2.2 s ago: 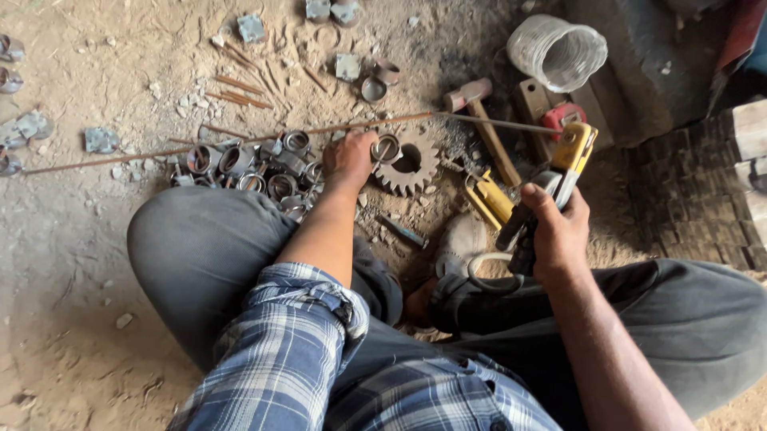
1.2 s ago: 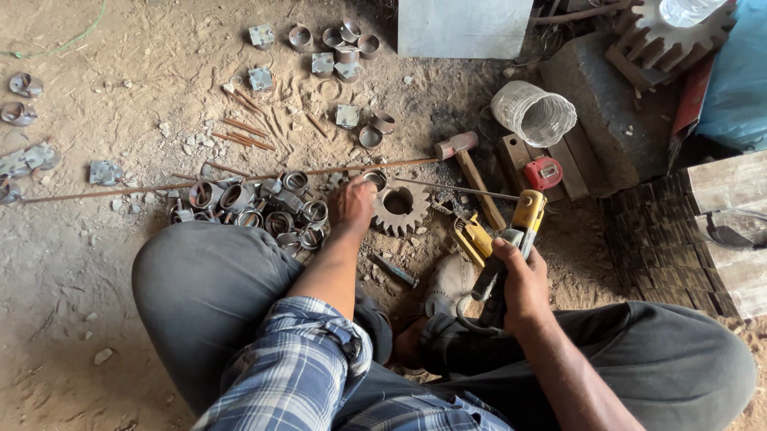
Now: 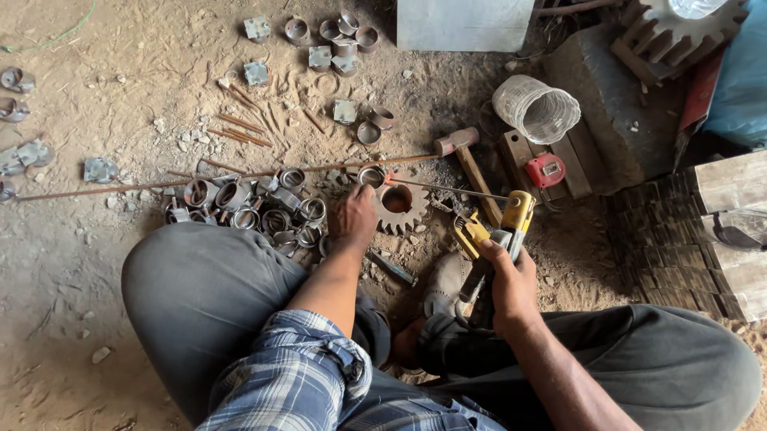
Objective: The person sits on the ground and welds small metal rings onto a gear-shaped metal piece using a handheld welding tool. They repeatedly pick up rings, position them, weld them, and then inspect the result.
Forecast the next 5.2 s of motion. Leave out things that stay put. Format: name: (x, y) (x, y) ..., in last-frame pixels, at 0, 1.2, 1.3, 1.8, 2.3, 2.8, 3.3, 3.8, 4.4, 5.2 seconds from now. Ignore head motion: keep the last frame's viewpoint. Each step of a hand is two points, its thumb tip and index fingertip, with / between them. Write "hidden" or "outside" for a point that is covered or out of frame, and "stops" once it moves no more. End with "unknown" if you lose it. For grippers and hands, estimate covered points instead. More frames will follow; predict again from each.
yellow welding electrode holder: (505, 237) (513, 236) (512, 237) (510, 237) (508, 237) (534, 233) (545, 193) (482, 191) (485, 206) (478, 205)
left hand: (364, 200)/(368, 198) (368, 199)/(368, 201) (368, 200)/(368, 201) (365, 193)/(354, 196) (371, 188)/(349, 180) (362, 181)/(351, 189) (341, 62)/(343, 86) (324, 75)/(319, 78) (316, 86)/(309, 84) (277, 90)/(272, 91)
right hand: (488, 244)/(488, 240) (502, 240)/(499, 240) (500, 240)/(496, 238) (500, 240)/(491, 240) (501, 241)/(497, 243) (521, 236)/(519, 239) (520, 202)/(530, 191) (486, 181)/(477, 188) (498, 191)/(496, 201) (382, 192)/(382, 181)

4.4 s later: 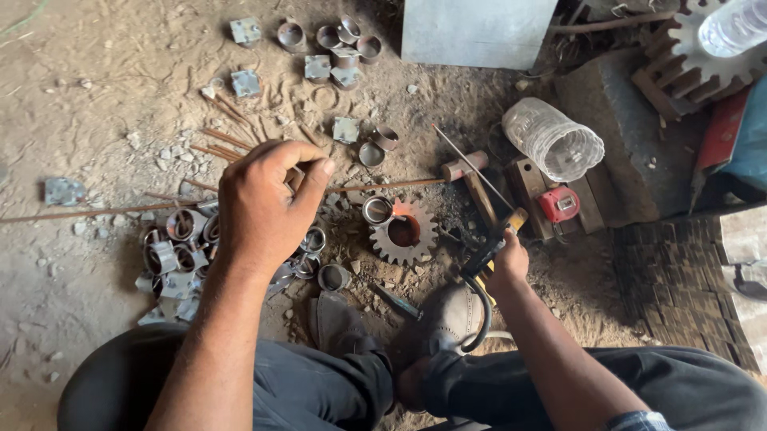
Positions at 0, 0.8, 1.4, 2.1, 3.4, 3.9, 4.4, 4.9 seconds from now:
metal ring with inner ring: (378, 211) (378, 211) (382, 212) (277, 223) (284, 216) stops
left hand: (327, 162)/(319, 157) (280, 168)/(273, 167) (129, 161)/(129, 163) (132, 169)/(133, 167) (208, 189)/(203, 186) (335, 251)/(329, 235) (351, 256)/(344, 230) (253, 189)/(251, 181)
right hand: (510, 231)/(505, 238) (390, 245)/(391, 233) (377, 228)/(378, 224) (283, 265)/(284, 253) (488, 254)/(490, 225) (546, 275)/(536, 237) (558, 280)/(677, 184) (585, 266)/(718, 183)

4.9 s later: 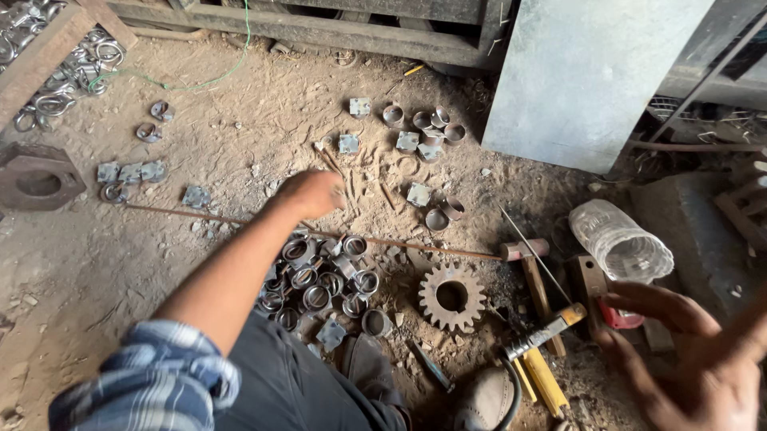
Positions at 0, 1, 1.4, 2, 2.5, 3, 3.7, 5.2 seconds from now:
metal ring with square plate: (452, 208) (452, 208) (452, 208) (452, 208) (461, 192) (475, 191) (472, 232) (460, 215)
short rusty metal rod: hidden hidden (300, 199) (324, 152) hidden hidden (439, 237) (448, 283)
left hand: (340, 205)/(340, 199) (299, 192)/(301, 200) (300, 193)/(301, 197) (331, 155)/(330, 150) (453, 204)/(465, 186) (465, 209)/(461, 205) (466, 251)/(460, 247) (451, 232)/(452, 242)
right hand: (616, 324)/(748, 263) (545, 301)/(550, 244) (537, 299)/(537, 242) (547, 324)/(548, 269) (564, 327)/(580, 268) (548, 328)/(647, 229) (484, 299)/(536, 221) (455, 321)/(458, 327)

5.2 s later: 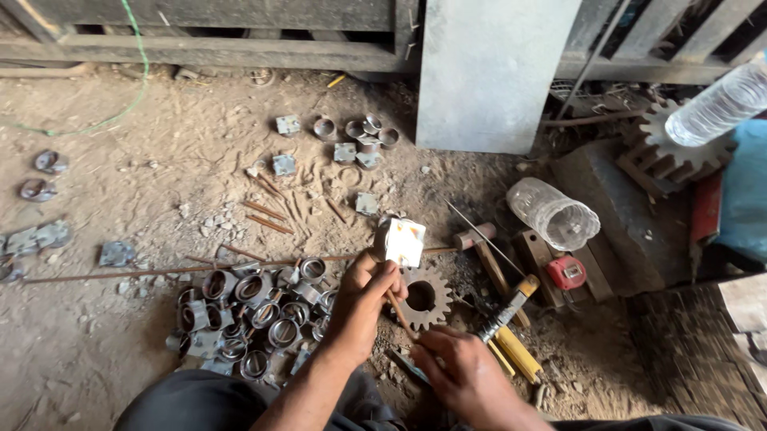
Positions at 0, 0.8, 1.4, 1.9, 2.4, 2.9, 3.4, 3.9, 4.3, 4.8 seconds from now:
metal ring with square plate: (400, 242) (425, 268) (433, 264) (417, 258) (418, 259) (433, 270) (442, 277) (440, 284) (422, 265) (429, 271)
short rusty metal rod: (401, 316) (543, 301) (496, 280) (475, 251) (438, 265) (481, 306) (484, 237) (487, 240) (444, 270) (549, 299)
left hand: (394, 262)/(397, 271) (416, 285)/(420, 276) (419, 285)/(425, 273) (405, 272)/(416, 248) (409, 269)/(427, 267) (414, 286)/(437, 279) (421, 285)/(444, 267) (441, 305)/(432, 282) (427, 284)/(421, 276) (429, 293)/(424, 277)
right hand: (417, 355)/(420, 358) (513, 313)/(493, 313) (494, 310)/(480, 309) (489, 299)/(473, 303) (461, 312)/(463, 330) (486, 306)/(477, 317) (499, 285)/(465, 277) (500, 289)/(475, 279) (464, 309)/(454, 324) (502, 305)/(485, 306)

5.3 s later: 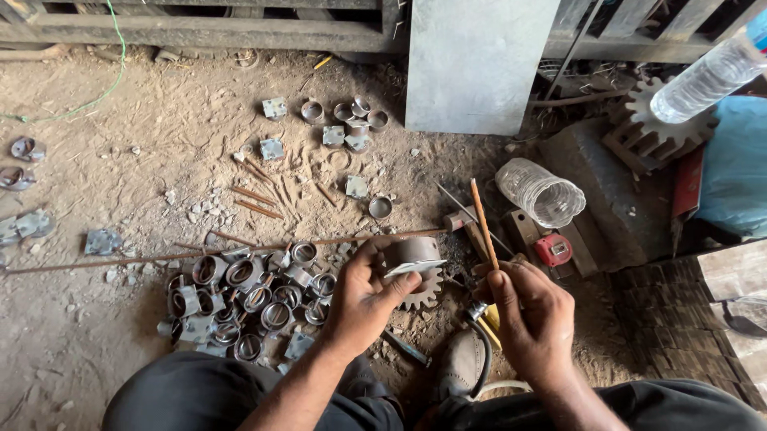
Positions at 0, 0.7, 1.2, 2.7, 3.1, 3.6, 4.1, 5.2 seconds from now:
metal ring with square plate: (411, 257) (380, 249) (378, 251) (396, 272) (399, 280) (420, 294) (462, 259) (425, 267)
short rusty metal rod: (484, 226) (442, 279) (441, 275) (424, 297) (424, 306) (429, 305) (468, 271) (430, 276)
left hand: (415, 276)/(408, 246) (402, 271)/(378, 208) (402, 279)/(376, 210) (425, 298)/(404, 226) (422, 311)/(416, 237) (442, 330)/(443, 252) (389, 248)/(375, 210) (426, 281)/(431, 279)
right hand: (496, 276)/(482, 270) (492, 298)/(492, 282) (490, 294)/(489, 281) (442, 339)/(435, 313) (445, 327)/(429, 337) (455, 306)/(435, 329) (470, 275)/(464, 294) (434, 281)/(425, 298)

